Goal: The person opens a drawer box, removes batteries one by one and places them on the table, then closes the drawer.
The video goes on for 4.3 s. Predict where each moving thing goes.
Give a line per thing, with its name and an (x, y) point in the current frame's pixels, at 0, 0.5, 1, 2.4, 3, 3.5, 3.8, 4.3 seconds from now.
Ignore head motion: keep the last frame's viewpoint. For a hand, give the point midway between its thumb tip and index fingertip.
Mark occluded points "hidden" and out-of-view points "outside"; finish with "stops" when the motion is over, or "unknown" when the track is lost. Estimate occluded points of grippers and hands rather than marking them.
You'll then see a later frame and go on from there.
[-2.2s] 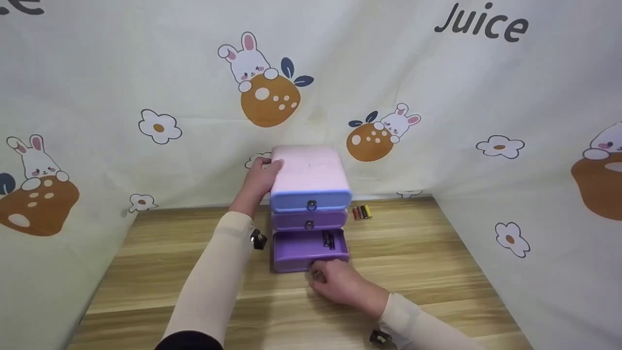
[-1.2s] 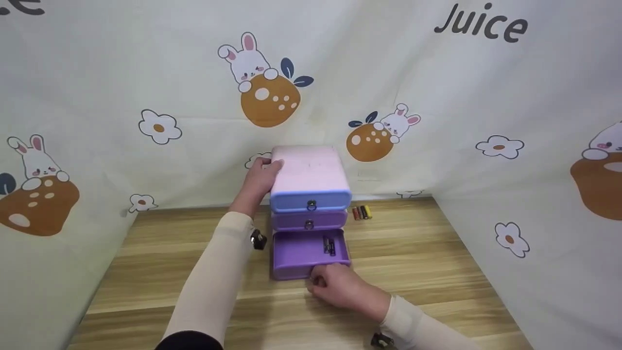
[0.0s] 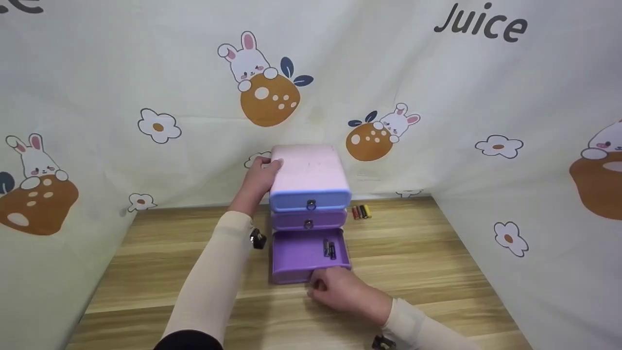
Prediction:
right hand: (306, 295) (307, 299) (307, 303) (308, 307) (309, 310) (309, 314) (309, 314) (310, 309)

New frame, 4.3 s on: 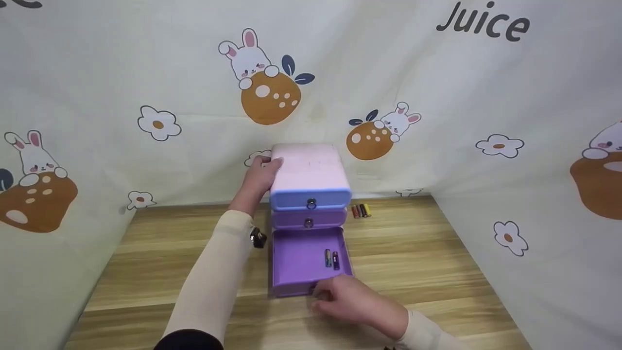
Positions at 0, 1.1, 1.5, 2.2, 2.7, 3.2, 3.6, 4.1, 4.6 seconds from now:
right hand: (310, 307) (317, 260) (316, 257) stops

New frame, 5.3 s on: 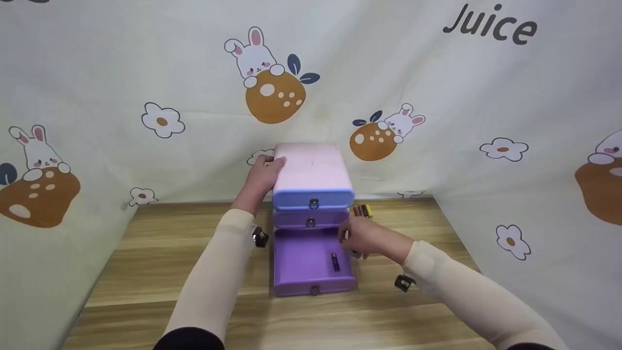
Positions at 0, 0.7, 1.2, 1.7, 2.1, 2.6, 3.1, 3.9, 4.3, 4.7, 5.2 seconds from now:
gray-green battery: (346, 235) (368, 219) (379, 207) (380, 201) (377, 200) (376, 197) (377, 195) (376, 198) stops
right hand: (340, 249) (360, 230) (372, 218) (373, 211) (371, 208) (369, 204) (370, 201) (369, 203) (370, 204) stops

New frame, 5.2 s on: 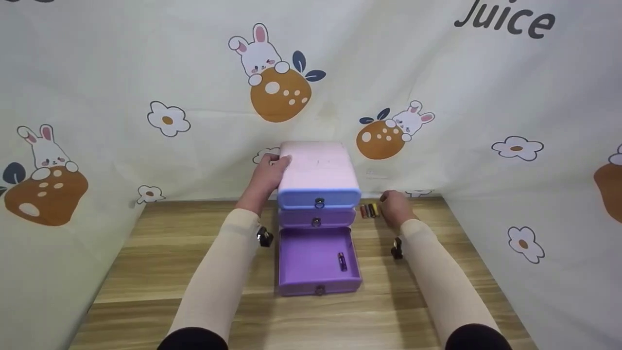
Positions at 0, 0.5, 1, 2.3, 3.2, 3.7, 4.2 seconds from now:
right hand: (380, 206) (378, 206) (377, 206) (379, 206) (362, 223) (342, 241) (328, 255)

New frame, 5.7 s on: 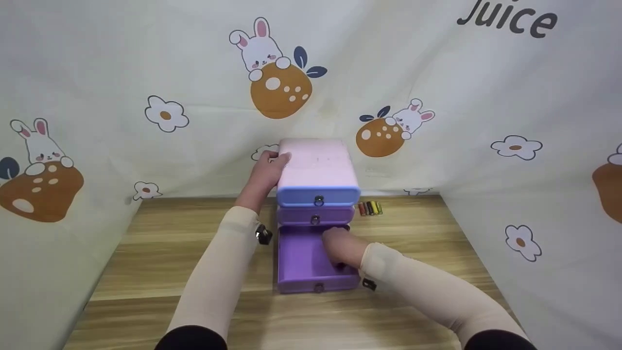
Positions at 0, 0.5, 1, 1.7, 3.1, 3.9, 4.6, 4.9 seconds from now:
black battery: hidden hidden hidden (325, 241) (338, 234) (353, 228) (365, 220) (369, 216)

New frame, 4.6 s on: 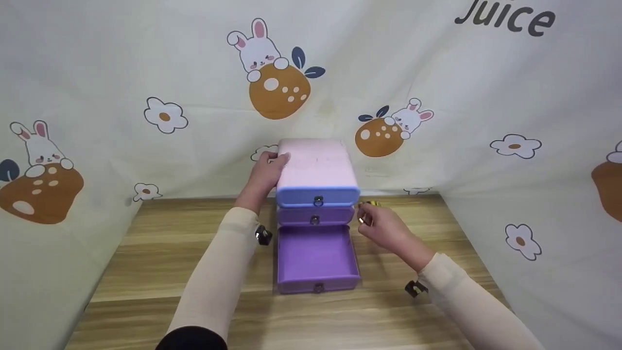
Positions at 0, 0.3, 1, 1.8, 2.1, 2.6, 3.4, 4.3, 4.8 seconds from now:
black battery: (364, 220) (369, 216) (376, 202) (388, 195) (391, 193) (390, 191) (391, 192) (390, 197) (389, 198)
right hand: (358, 227) (361, 223) (370, 208) (376, 203) (378, 201) (380, 199) (381, 199) (383, 204) (382, 205)

